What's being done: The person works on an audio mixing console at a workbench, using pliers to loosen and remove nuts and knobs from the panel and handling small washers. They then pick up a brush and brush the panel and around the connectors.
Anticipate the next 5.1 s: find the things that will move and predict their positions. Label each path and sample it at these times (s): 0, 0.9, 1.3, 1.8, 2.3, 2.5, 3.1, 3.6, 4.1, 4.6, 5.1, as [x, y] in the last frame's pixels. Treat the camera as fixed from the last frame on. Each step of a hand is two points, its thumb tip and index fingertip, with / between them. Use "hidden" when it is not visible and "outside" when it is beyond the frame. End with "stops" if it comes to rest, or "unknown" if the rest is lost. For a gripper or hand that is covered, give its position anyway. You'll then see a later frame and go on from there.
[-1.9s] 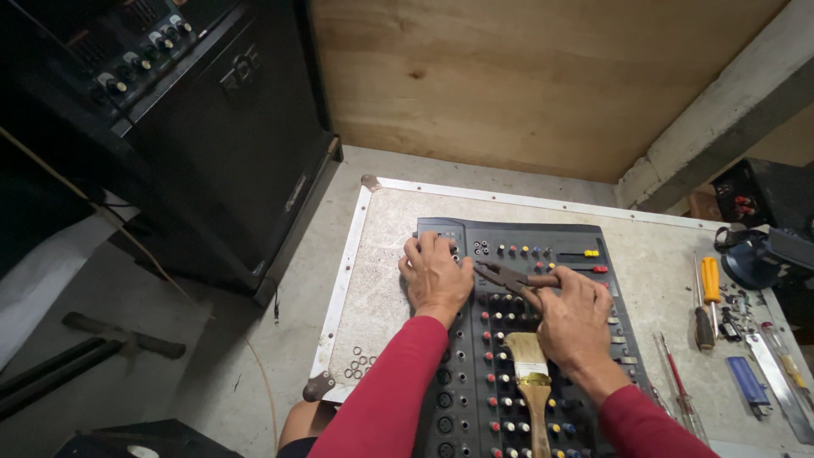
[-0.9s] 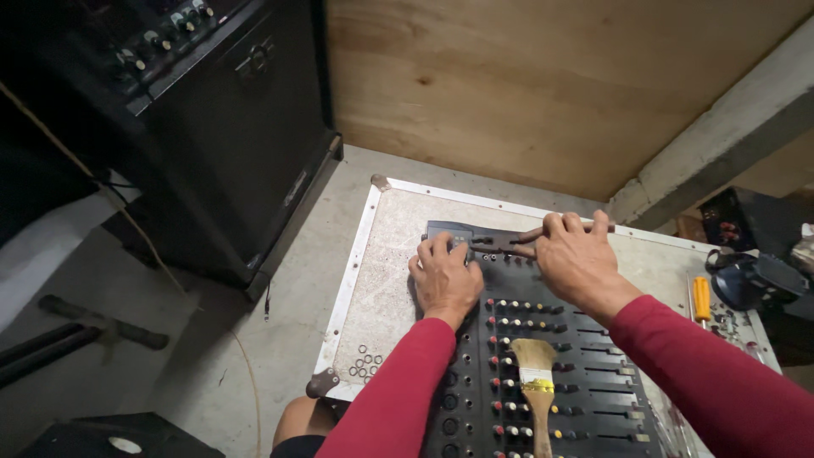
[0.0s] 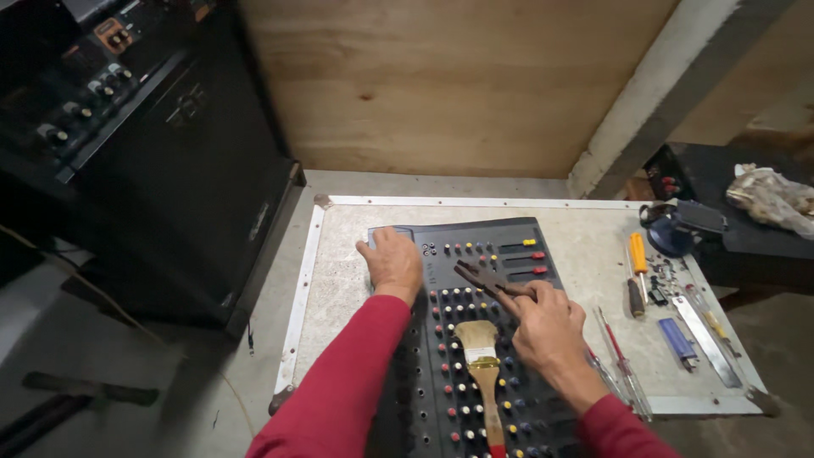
rusty pliers with brown handles: [497, 286] [494, 289] [483, 290] [462, 288] stops
left hand: [404, 246]/[399, 237] [391, 291]/[377, 288] [371, 349]/[359, 347] [373, 318]/[353, 306] [364, 303]/[353, 288] [362, 304]/[351, 287] [359, 301]/[346, 284] [359, 298]/[344, 280] [359, 292]/[344, 275] stops
right hand: [525, 321]/[515, 299] [515, 324]/[509, 298] [495, 323]/[494, 306] [454, 304]/[456, 293] [396, 290]/[395, 279] [367, 277]/[373, 270] [364, 275]/[368, 272] [362, 271]/[370, 271] [369, 264]/[373, 259] [347, 263]/[357, 261] [351, 263]/[343, 259]

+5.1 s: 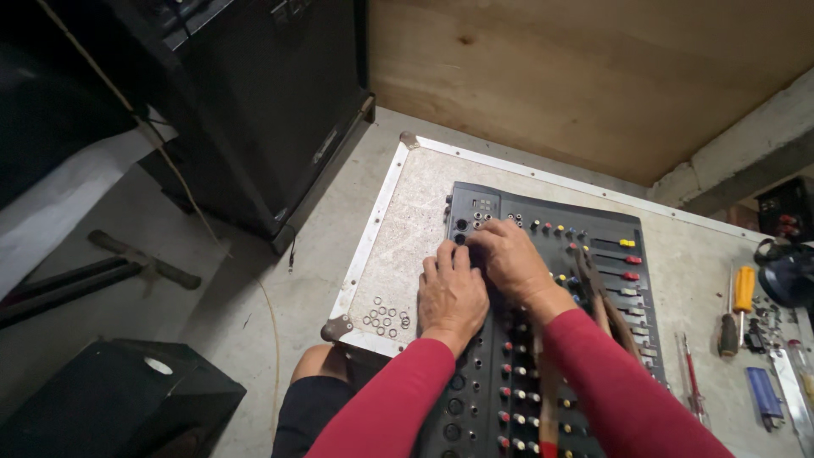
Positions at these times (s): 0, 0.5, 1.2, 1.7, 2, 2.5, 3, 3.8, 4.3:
rusty pliers with brown handles: [602, 302] [602, 302] [602, 302] [593, 301] [586, 306] [599, 295] [548, 256] [526, 235] [512, 229]
left hand: [478, 274]/[464, 250] [476, 272]/[464, 246] [470, 278]/[461, 247] [473, 276]/[459, 254] [511, 314]/[510, 307] outside [481, 300]/[465, 285] [482, 296]/[459, 274] [484, 299]/[462, 276]
right hand: [478, 243]/[470, 236] [484, 237]/[497, 239] [479, 238]/[487, 240] [593, 308]/[603, 300] [580, 306]/[597, 314] [594, 294]/[578, 279] [576, 283]/[560, 263] [550, 243]/[552, 241] [527, 232]/[537, 215]

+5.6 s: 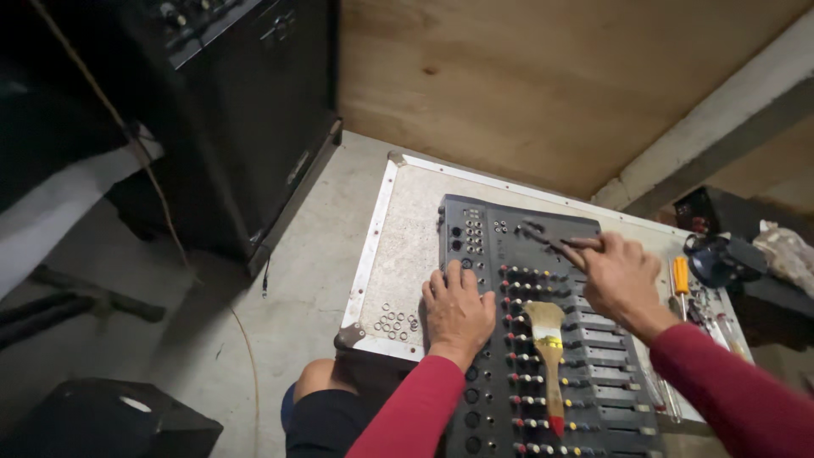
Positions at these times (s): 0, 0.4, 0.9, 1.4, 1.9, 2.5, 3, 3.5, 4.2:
rusty pliers with brown handles: [563, 247] [560, 270] [542, 277] [547, 287] stops
left hand: [490, 295]/[466, 274] [485, 294]/[464, 275] [485, 294]/[464, 275] [476, 265]/[460, 249] [460, 258]/[455, 242] [456, 260]/[452, 240] [458, 258]/[451, 240] [457, 257]/[450, 238] [455, 252]/[445, 233]
right hand: [582, 268]/[573, 252] [588, 304]/[577, 277] [576, 314]/[567, 287] [528, 263]/[526, 254] [479, 237]/[477, 232] [467, 242]/[473, 241] [467, 241]/[474, 241] [465, 234]/[464, 231] [465, 236]/[474, 235]

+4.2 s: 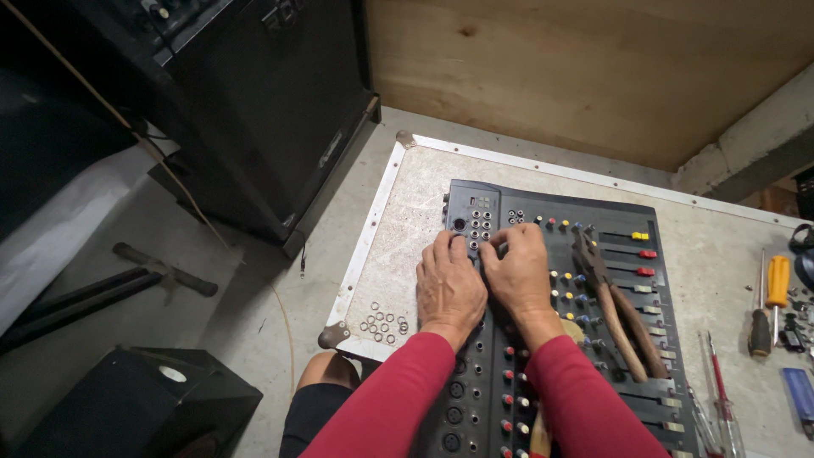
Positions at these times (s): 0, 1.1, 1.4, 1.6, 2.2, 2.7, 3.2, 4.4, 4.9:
left hand: [471, 261]/[461, 238] [464, 257]/[440, 234] [462, 254]/[436, 230] [462, 252]/[436, 228] [460, 254]/[434, 229] [459, 255]/[436, 231] [457, 254]/[439, 228] [456, 261]/[456, 223] [453, 260]/[453, 226]
right hand: [483, 242]/[495, 241] [480, 241]/[483, 237] [479, 238]/[482, 232] [475, 238]/[486, 234] [478, 239]/[475, 234] [473, 240]/[480, 236] [495, 231]/[488, 223] [488, 242]/[481, 230] [481, 248]/[471, 221]

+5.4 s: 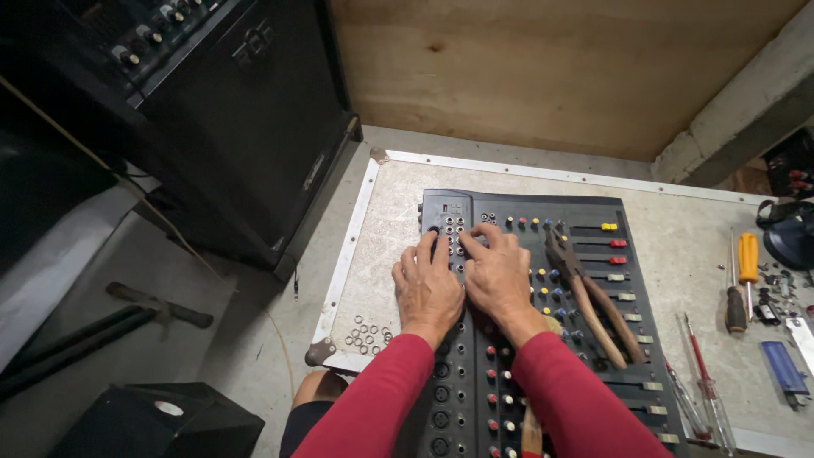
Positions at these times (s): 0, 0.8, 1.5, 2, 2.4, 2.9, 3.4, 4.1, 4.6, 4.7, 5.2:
rusty pliers with brown handles: [582, 284] [582, 284] [582, 284] [583, 279] [585, 277] [511, 222] [477, 216] [457, 209] [480, 211] [482, 213] [475, 221]
left hand: [449, 274]/[443, 238] [458, 270]/[443, 239] [451, 271]/[449, 238] [452, 272]/[458, 241] [454, 270]/[462, 245] [454, 271]/[461, 249] stops
right hand: [472, 262]/[461, 235] [467, 270]/[468, 243] [485, 260]/[490, 231] [578, 315]/[615, 282] [605, 302]/[607, 288] [545, 236]/[545, 225] [523, 214]/[513, 214] [498, 200]/[504, 178] [517, 211]/[518, 195] [520, 219]/[527, 206] [517, 220]/[532, 203]

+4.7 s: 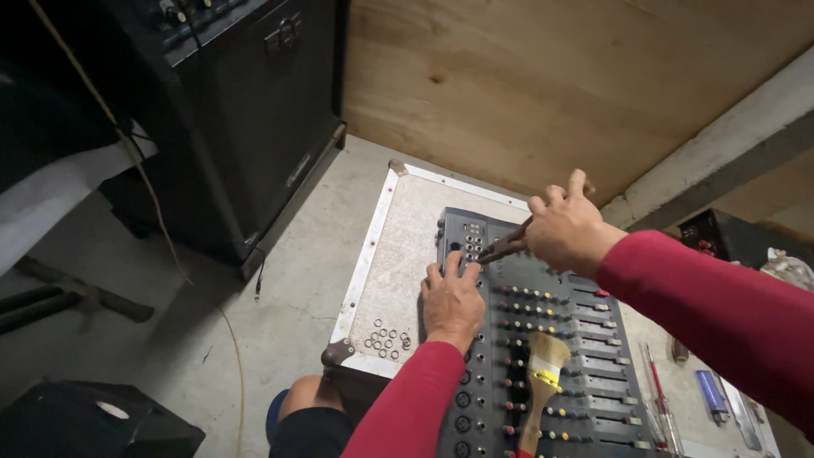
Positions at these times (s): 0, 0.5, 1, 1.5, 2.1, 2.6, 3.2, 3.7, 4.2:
rusty pliers with brown handles: [516, 239] [505, 245] [501, 244] [501, 245] [492, 249] [492, 250] [499, 232] [555, 268] [556, 282]
left hand: [469, 286]/[476, 271] [470, 285]/[478, 271] [469, 287]/[477, 271] [470, 288]/[478, 273] [471, 288]/[479, 275] [469, 289]/[478, 274] [472, 287]/[478, 273] [476, 274]/[472, 251] [479, 273]/[471, 257]
right hand: [537, 249]/[540, 239] [533, 250]/[542, 237] [525, 248]/[539, 227] [528, 253]/[538, 231] [521, 256]/[529, 243] [529, 249]/[546, 237] [530, 231]/[533, 219] [571, 309]/[565, 284] [557, 322]/[554, 297]

